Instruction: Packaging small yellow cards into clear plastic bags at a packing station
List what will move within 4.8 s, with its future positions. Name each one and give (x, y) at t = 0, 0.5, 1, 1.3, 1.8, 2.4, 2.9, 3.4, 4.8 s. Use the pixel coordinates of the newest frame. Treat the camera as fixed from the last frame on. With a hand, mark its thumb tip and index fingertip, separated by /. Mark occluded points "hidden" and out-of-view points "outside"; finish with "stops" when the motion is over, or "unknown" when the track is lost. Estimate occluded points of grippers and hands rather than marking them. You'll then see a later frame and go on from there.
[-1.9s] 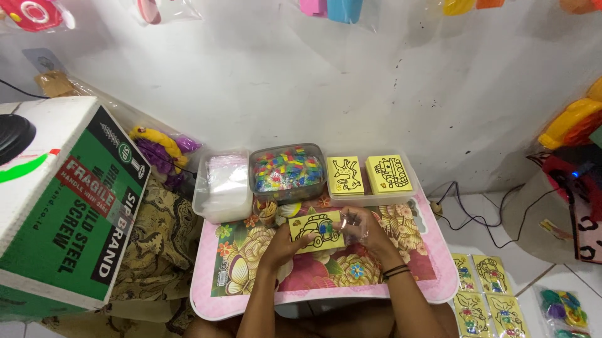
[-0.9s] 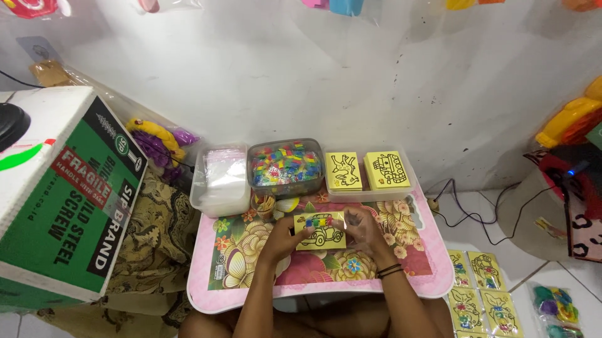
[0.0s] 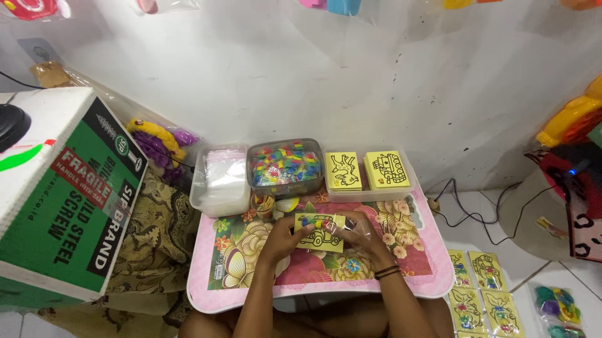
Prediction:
left hand: (314, 225)/(306, 238) (311, 224)/(309, 237) (315, 224)/(302, 237) (310, 223)/(300, 237) (309, 226)/(304, 238) (312, 228)/(304, 239) (313, 228)/(307, 239) (313, 227)/(310, 237) (306, 220)/(311, 223)
right hand: (322, 226)/(324, 222) (330, 225)/(329, 222) (327, 227)/(326, 220) (327, 227)/(324, 219) (327, 227)/(328, 219) (318, 222)/(326, 223) (325, 221)/(330, 220) (323, 224)/(330, 225) (367, 198)/(356, 206)

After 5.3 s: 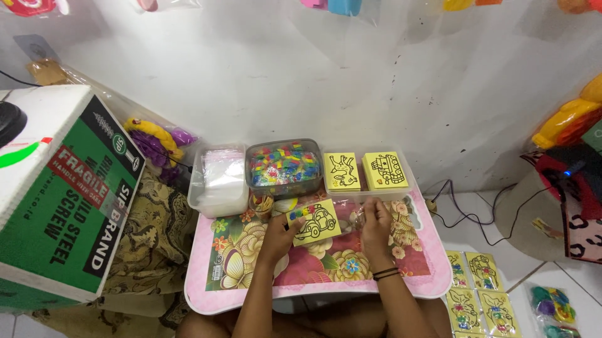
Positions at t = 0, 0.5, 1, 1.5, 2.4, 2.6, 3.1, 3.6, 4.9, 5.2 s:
thin wooden stick: hidden hidden hidden hidden (337, 184) (364, 200) (360, 209) (363, 210) (405, 204) (415, 202)
left hand: (301, 217)/(309, 218) (300, 219)/(301, 226) (298, 212)/(299, 221) (297, 208)/(290, 224) (302, 215)/(301, 227) (303, 214)/(304, 225) (303, 215)/(310, 217) stops
right hand: (368, 199)/(362, 210) (344, 183)/(343, 186) (285, 214)/(272, 204) (270, 206)/(267, 204) (336, 187)/(342, 186) (370, 197)/(373, 196) (359, 213)/(362, 211) (367, 211)/(369, 210) (395, 206)/(399, 208) (406, 200)/(405, 208)

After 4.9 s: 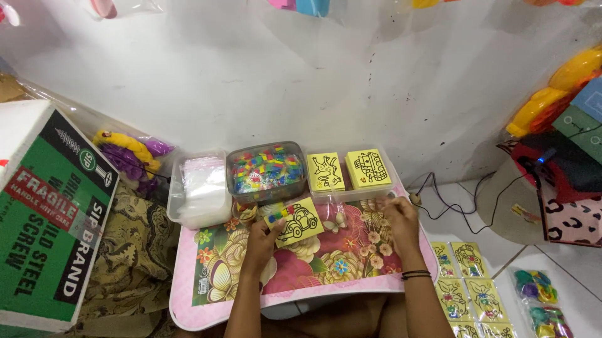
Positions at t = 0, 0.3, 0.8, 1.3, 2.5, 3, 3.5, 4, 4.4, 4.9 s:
left hand: (288, 219)/(293, 222) (288, 218)/(296, 221) (287, 217)/(292, 221) (283, 215)/(291, 215) (283, 217)/(291, 222) (283, 216)/(289, 223) (284, 215)/(290, 225) (283, 215)/(287, 223) (293, 219)/(295, 229) (296, 213)/(299, 210)
right hand: (380, 204)/(383, 206) (389, 198)/(388, 207) (320, 230)/(322, 231) (388, 206)/(390, 209) (346, 211)/(347, 208) (338, 207)/(335, 206) (343, 210)/(339, 203) (342, 208)/(343, 188) (340, 208)/(344, 195) (333, 210)/(333, 205)

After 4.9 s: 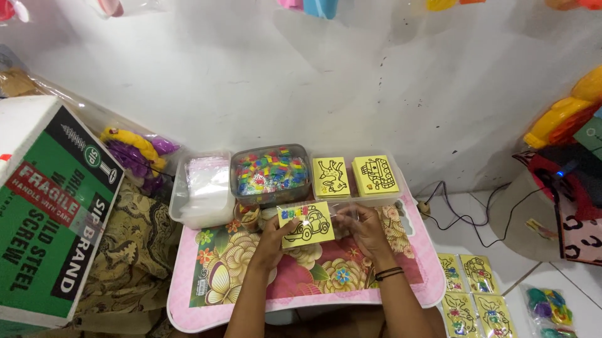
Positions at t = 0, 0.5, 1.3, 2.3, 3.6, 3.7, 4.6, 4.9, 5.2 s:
left hand: (299, 218)/(302, 215) (309, 231)/(304, 219) (308, 229)/(303, 218) (303, 221)/(297, 217) (305, 225)/(302, 218) (305, 225)/(302, 218) (311, 232)/(307, 218) stops
right hand: (337, 217)/(337, 212) (330, 227)/(331, 221) (331, 218)/(331, 217) (337, 208)/(323, 217) (330, 224)/(320, 237) (329, 223)/(312, 234) (355, 211)/(322, 220) (355, 208)/(321, 217) (354, 204)/(317, 216)

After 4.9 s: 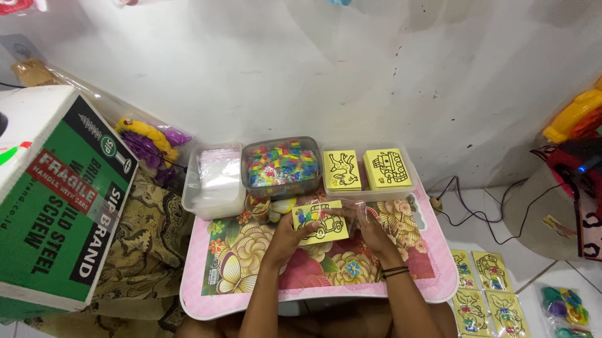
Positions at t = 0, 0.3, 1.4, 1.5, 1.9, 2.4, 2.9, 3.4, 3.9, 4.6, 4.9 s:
right hand: (367, 202)/(332, 210) (366, 198)/(328, 209) (376, 198)/(332, 212) (386, 201)/(348, 203) (355, 214)/(356, 225) (343, 216)/(359, 200) (349, 213)/(360, 189) (340, 221)/(338, 204) (337, 220)/(343, 217) (333, 224)/(338, 199) (331, 224)/(338, 193)

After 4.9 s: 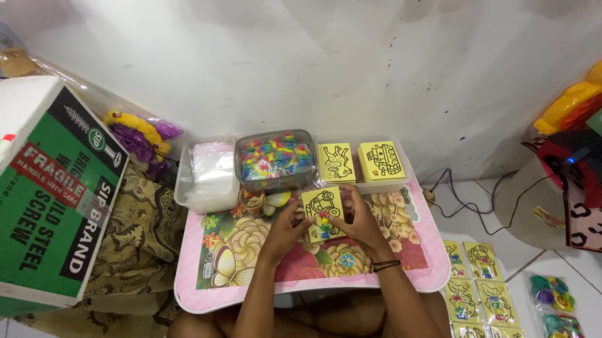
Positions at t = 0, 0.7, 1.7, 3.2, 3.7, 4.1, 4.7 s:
left hand: (320, 215)/(317, 207) (321, 216)/(316, 208) (320, 217)/(317, 207) (315, 215)/(317, 206) (318, 218)/(317, 209) (318, 216)/(318, 208) (306, 210)/(307, 203)
right hand: (326, 216)/(332, 185) (330, 217)/(336, 176) (334, 217)/(336, 175) (335, 213)/(343, 178) (335, 211)/(345, 176) stops

